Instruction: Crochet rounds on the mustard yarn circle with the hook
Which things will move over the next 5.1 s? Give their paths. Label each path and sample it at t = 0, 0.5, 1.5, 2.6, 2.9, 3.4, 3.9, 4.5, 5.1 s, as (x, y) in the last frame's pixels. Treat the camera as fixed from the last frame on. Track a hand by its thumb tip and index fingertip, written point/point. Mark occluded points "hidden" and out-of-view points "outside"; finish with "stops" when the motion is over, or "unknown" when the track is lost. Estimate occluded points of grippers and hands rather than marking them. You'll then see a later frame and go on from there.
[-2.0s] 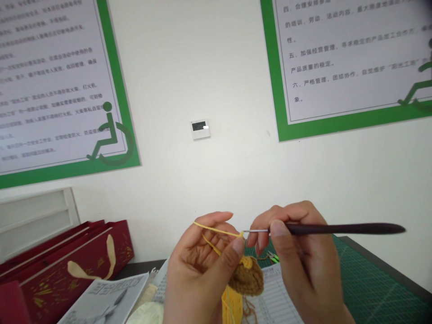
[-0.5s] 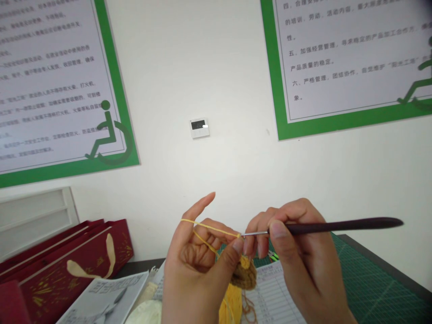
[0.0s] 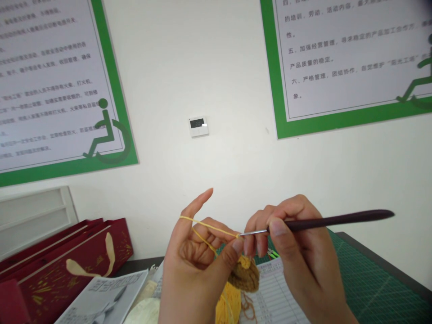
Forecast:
crochet hook with dark maroon handle: (319, 222) (314, 226) (297, 221) (295, 211) (301, 216) (297, 215) (278, 211) (286, 210) (294, 213)
mustard crocheted circle with yellow stitches: (244, 274) (243, 281) (245, 285) (244, 281) (243, 283) (242, 283) (244, 286) (243, 281) (242, 277)
left hand: (244, 228)/(209, 193) (242, 232)/(210, 192) (252, 244)/(222, 197) (242, 236)/(216, 198) (240, 233)/(215, 196) (241, 232)/(200, 188) (242, 234)/(201, 191) stops
right hand: (275, 221)/(274, 235) (263, 225)/(264, 235) (259, 232)/(270, 234) (266, 208)/(270, 228) (268, 212)/(270, 231) (263, 215)/(265, 229) (259, 205)/(264, 226) (262, 206)/(263, 225) (265, 210)/(264, 229)

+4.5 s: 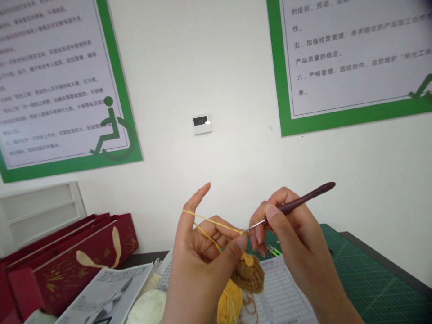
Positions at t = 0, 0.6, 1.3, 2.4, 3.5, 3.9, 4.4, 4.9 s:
crochet hook with dark maroon handle: (291, 206) (300, 209) (304, 211) (266, 210) (273, 213) (278, 203) (329, 217) (299, 243)
left hand: (246, 224)/(207, 187) (245, 226)/(209, 187) (246, 224)/(208, 187) (246, 226)/(211, 189) (241, 222)/(214, 191) (248, 229)/(221, 194) (248, 230)/(223, 193) (249, 236)/(221, 196)
right hand: (267, 202)/(268, 220) (270, 206)/(270, 224) (268, 211)/(269, 227) (253, 208)/(251, 215) (253, 212)/(251, 219) (273, 201)/(267, 212) (285, 221)/(276, 224) (255, 240)/(257, 238)

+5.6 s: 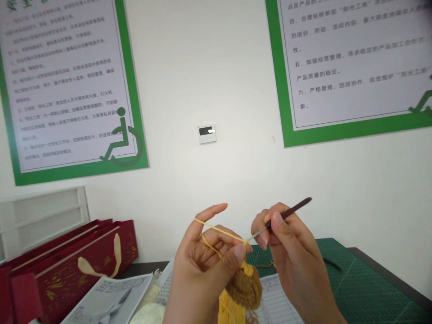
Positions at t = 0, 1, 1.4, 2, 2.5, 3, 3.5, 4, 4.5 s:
crochet hook with dark maroon handle: (280, 218) (262, 223) (271, 225) (298, 273) (286, 226) (298, 232) (304, 232) (332, 265) (305, 228)
mustard crocheted circle with yellow stitches: (245, 285) (242, 283) (242, 276) (253, 284) (242, 295) (238, 294) (247, 285) (252, 277) (249, 276)
left hand: (250, 238)/(224, 205) (246, 237)/(234, 215) (247, 235)/(229, 211) (249, 240)/(225, 210) (253, 259)/(240, 214) (248, 254)/(236, 218) (250, 240)/(230, 213) (251, 234)/(213, 197) (250, 236)/(219, 202)
right hand: (273, 209)/(267, 228) (252, 216)/(255, 240) (258, 222)/(255, 228) (248, 247)/(245, 248) (282, 224)/(273, 233) (277, 235)/(271, 239) (280, 221)/(277, 244) (274, 238)/(277, 254) (279, 215)/(284, 241)

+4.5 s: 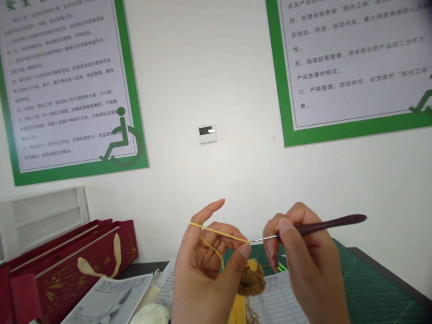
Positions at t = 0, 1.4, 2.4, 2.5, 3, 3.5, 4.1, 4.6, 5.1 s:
crochet hook with dark maroon handle: (307, 229) (316, 257) (338, 266) (338, 265) (334, 285) (325, 283) (324, 237) (304, 244) (273, 230)
mustard crocheted circle with yellow stitches: (251, 278) (251, 285) (249, 280) (250, 280) (249, 276) (254, 288) (259, 256) (248, 282) (247, 284)
left hand: (252, 237)/(220, 203) (252, 242)/(216, 201) (247, 234)/(204, 199) (246, 234)/(204, 199) (245, 237)/(185, 195) (253, 247)/(178, 194) (220, 228)/(221, 268) (257, 242)/(209, 196) (253, 238)/(204, 194)
right hand: (280, 217)/(286, 242) (275, 246)/(273, 240) (279, 248)/(278, 250) (278, 246)/(278, 250) (271, 255)/(273, 262) (260, 252)/(261, 257) (281, 233)/(278, 236) (271, 241)/(266, 241) (263, 225)/(263, 242)

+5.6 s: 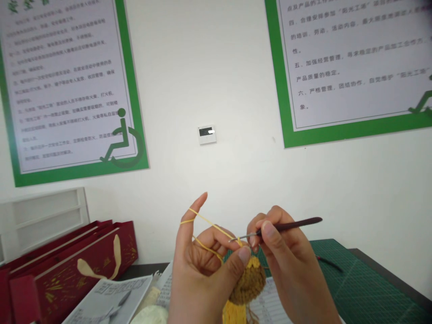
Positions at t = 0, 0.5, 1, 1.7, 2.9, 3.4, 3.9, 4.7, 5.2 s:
crochet hook with dark maroon handle: (275, 229) (259, 259) (276, 230) (282, 226) (328, 237) (321, 275) (333, 259) (288, 221) (301, 262)
mustard crocheted circle with yellow stitches: (248, 281) (246, 296) (243, 308) (246, 282) (247, 292) (254, 292) (244, 277) (246, 279) (250, 286)
left hand: (249, 236)/(203, 196) (261, 255)/(216, 199) (252, 264)/(227, 202) (250, 240)/(216, 203) (252, 247)/(224, 208) (252, 252)/(225, 207) (247, 234)/(212, 203) (249, 238)/(220, 206) (249, 240)/(211, 201)
right hand: (264, 222)/(264, 239) (255, 259)/(251, 270) (278, 218)/(270, 242) (268, 227)/(264, 231) (290, 243)/(281, 242) (265, 264)/(262, 260) (279, 242)/(273, 244) (278, 212)/(271, 234) (253, 248)/(257, 250)

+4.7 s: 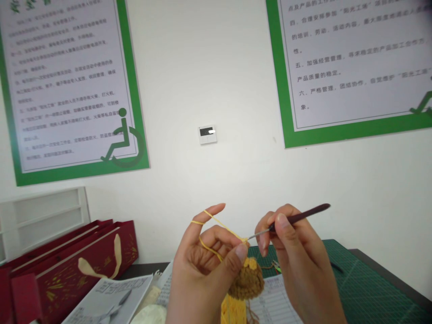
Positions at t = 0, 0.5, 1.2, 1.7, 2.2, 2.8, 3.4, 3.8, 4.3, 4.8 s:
crochet hook with dark maroon handle: (289, 221) (301, 263) (301, 251) (303, 258) (305, 260) (305, 261) (303, 264) (302, 264) stops
mustard crocheted circle with yellow stitches: (246, 279) (251, 286) (254, 274) (253, 278) (253, 280) (253, 281) (252, 284) (251, 285) stops
left hand: (250, 238)/(221, 206) (250, 240)/(212, 201) (252, 251)/(225, 206) (252, 253)/(227, 207) (254, 255)/(229, 208) (254, 253)/(228, 207) (251, 250)/(224, 206) (250, 249)/(223, 204) (248, 245)/(222, 204) (247, 247)/(223, 206)
right hand: (279, 213)/(271, 235) (253, 249)/(257, 250) (265, 234)/(266, 236) (263, 240)/(264, 241) (264, 241)/(266, 243) (264, 241)/(266, 244) (262, 243)/(264, 246) (261, 246)/(262, 249) (259, 246)/(260, 248) (256, 248)/(258, 250)

